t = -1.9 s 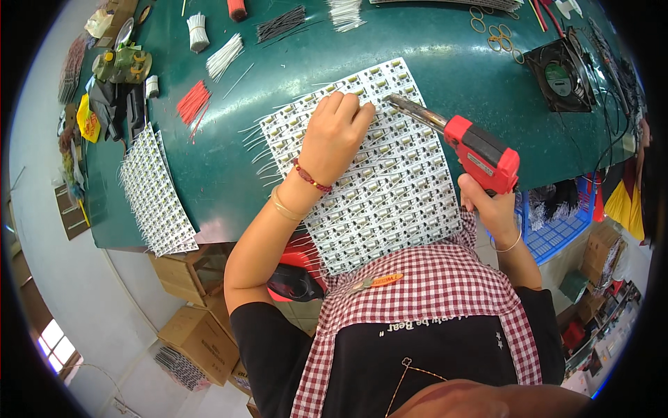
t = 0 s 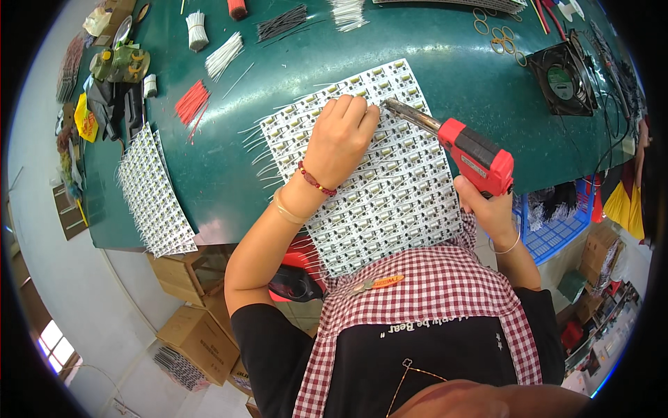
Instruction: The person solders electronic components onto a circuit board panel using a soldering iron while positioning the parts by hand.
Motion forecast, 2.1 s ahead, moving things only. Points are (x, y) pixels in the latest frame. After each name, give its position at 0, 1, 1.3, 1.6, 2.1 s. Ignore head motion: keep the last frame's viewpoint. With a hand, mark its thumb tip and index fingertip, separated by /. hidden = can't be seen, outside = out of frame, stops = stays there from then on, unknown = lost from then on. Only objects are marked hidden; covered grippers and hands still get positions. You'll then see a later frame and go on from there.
red soldering gun: (470, 153) (473, 142) (472, 147) (474, 148) (492, 135)
left hand: (363, 122)/(373, 112) (358, 115)/(366, 106) (360, 116)/(367, 106) (355, 114)/(371, 104) (354, 106)/(363, 98)
right hand: (454, 181)/(460, 172) (457, 171)/(461, 172) (456, 175)/(459, 172) (454, 180)/(458, 176) (472, 164)/(473, 163)

